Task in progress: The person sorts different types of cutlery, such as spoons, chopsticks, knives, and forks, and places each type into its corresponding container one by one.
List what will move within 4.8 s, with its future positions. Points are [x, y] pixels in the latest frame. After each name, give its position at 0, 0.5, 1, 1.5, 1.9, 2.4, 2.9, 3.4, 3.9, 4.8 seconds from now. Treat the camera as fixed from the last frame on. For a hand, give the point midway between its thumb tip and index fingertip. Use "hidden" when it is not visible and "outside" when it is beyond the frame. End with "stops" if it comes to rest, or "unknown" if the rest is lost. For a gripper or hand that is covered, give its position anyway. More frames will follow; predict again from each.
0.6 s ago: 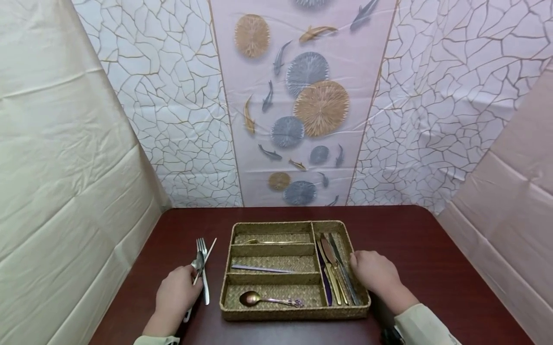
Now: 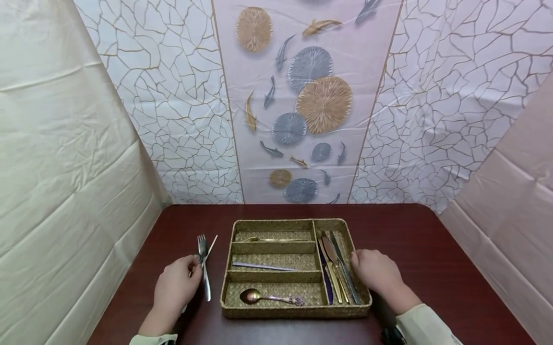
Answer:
large spoon with white handle: [196, 264] [234, 254] [272, 270] [280, 299] [278, 300] [275, 300] [271, 300] stops
left hand: [208, 266] [241, 261] [278, 279] [281, 298] [278, 297] [273, 294] [272, 293] [250, 272] [201, 267] [194, 284]

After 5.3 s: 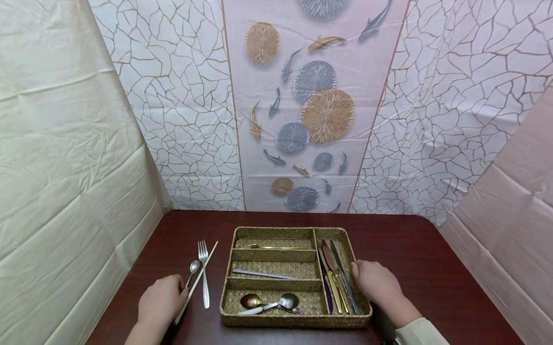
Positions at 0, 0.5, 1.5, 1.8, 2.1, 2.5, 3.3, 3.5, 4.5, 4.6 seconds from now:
small spoon with black handle: [188, 284] [187, 282] [225, 276] [242, 279] [256, 289] [264, 298] stops
left hand: [191, 290] [190, 288] [228, 280] [245, 282] [257, 291] [264, 299] [269, 300] [268, 300] [247, 270] [239, 268]

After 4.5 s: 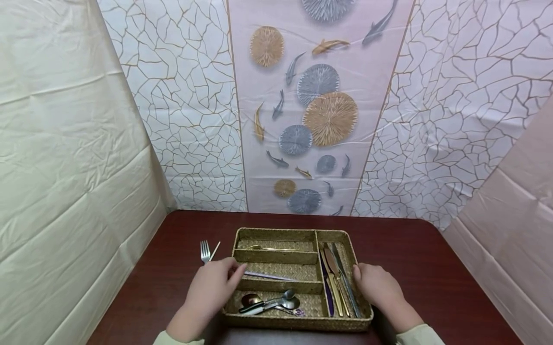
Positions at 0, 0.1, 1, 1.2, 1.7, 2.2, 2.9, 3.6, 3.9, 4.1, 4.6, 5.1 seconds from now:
silver fork with white handle: [206, 260] [206, 260] [208, 272] [208, 271] [208, 271] [205, 267] [207, 257] [242, 237] [258, 234] [264, 232] [269, 234] [275, 237]
left hand: [249, 271] [241, 268] [215, 278] [215, 278] [211, 280] [206, 278] [210, 261] [242, 242] [257, 238] [262, 237] [266, 238] [269, 240]

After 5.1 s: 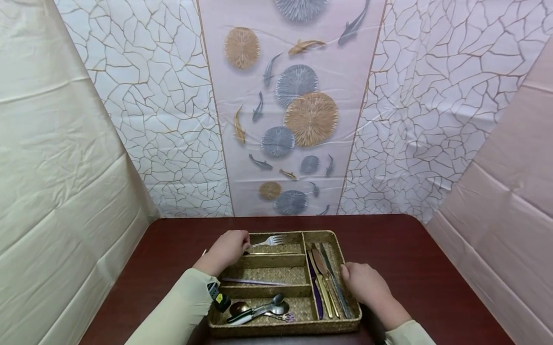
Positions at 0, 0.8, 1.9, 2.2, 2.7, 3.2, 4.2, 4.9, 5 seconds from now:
white chopstick: [187, 268] [187, 268] [187, 268] [187, 268] [187, 268] [187, 268] [180, 294] [192, 265] [194, 260]
left hand: [255, 245] [255, 251] [252, 244] [243, 241] [215, 248] [198, 274] [189, 287] [203, 256] [206, 250]

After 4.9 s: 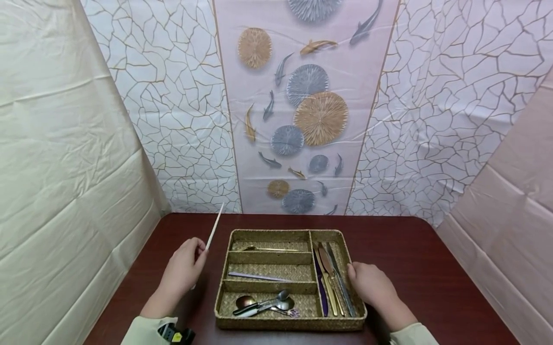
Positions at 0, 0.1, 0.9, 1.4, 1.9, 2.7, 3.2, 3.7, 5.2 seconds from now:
white chopstick: [206, 251] [208, 246] [244, 244] [248, 246] [249, 251] [254, 256] [264, 266] [270, 272] [271, 274]
left hand: [212, 250] [215, 244] [252, 240] [255, 247] [257, 251] [256, 257] [258, 264] [257, 266] [234, 256]

